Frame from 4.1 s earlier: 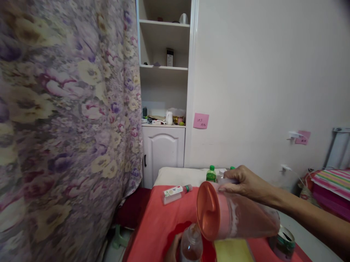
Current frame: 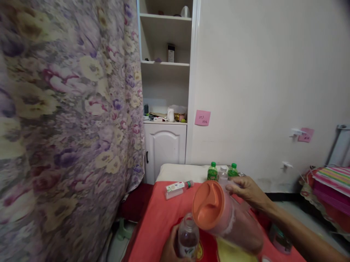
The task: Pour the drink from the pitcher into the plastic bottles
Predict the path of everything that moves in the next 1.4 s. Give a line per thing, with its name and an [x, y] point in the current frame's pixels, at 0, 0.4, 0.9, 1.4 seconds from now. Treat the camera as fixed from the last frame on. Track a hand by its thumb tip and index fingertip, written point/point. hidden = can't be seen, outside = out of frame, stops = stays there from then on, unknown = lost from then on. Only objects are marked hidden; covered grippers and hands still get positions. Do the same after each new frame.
clear pitcher with orange lid: [229, 218] [231, 216] [236, 222] [239, 225]
left hand: [196, 261]/[189, 228] [193, 254]/[184, 227] unknown
right hand: [225, 186]/[233, 195] [243, 185]/[245, 197] [262, 203]/[264, 217] [266, 212]/[261, 221]

